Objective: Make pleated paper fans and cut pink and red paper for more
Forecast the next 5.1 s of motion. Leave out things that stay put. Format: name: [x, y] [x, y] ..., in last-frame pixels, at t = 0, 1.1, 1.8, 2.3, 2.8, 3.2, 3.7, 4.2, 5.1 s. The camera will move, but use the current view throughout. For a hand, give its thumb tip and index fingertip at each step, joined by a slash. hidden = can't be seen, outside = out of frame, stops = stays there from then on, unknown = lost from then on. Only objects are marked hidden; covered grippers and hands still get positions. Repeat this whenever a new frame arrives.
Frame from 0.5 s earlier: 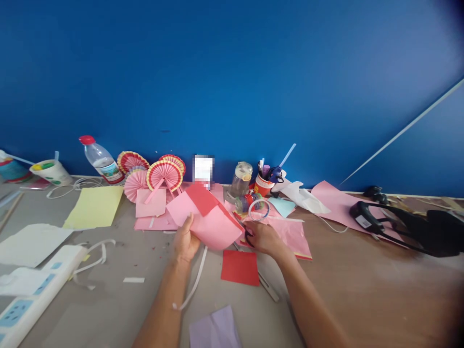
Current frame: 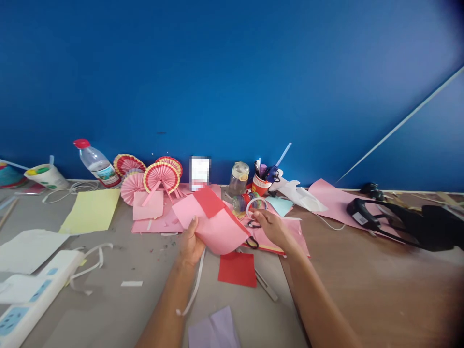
pink paper sheet with red strip: [212, 220] [238, 266] [234, 273] [234, 273] [234, 276] [232, 277] [231, 274] [230, 270] [228, 268]
long white paper strip: [196, 285] [195, 309] [195, 309] [195, 309] [195, 309] [195, 309] [195, 309] [201, 309] [199, 311]
left hand: [197, 215]/[198, 207] [210, 250]/[215, 233] [202, 271]/[211, 254] [204, 270]/[209, 255] [203, 255]/[209, 255] [201, 250]/[204, 250] [201, 248]/[201, 249] [200, 247]/[200, 249] [199, 244]/[199, 247]
right hand: [255, 214]/[249, 215] [249, 232]/[238, 225] [234, 266]/[228, 255] [235, 255]/[233, 260] [235, 249]/[232, 246] [236, 249]/[229, 235] [233, 245]/[227, 234] [237, 250]/[227, 250] [234, 252]/[223, 244]

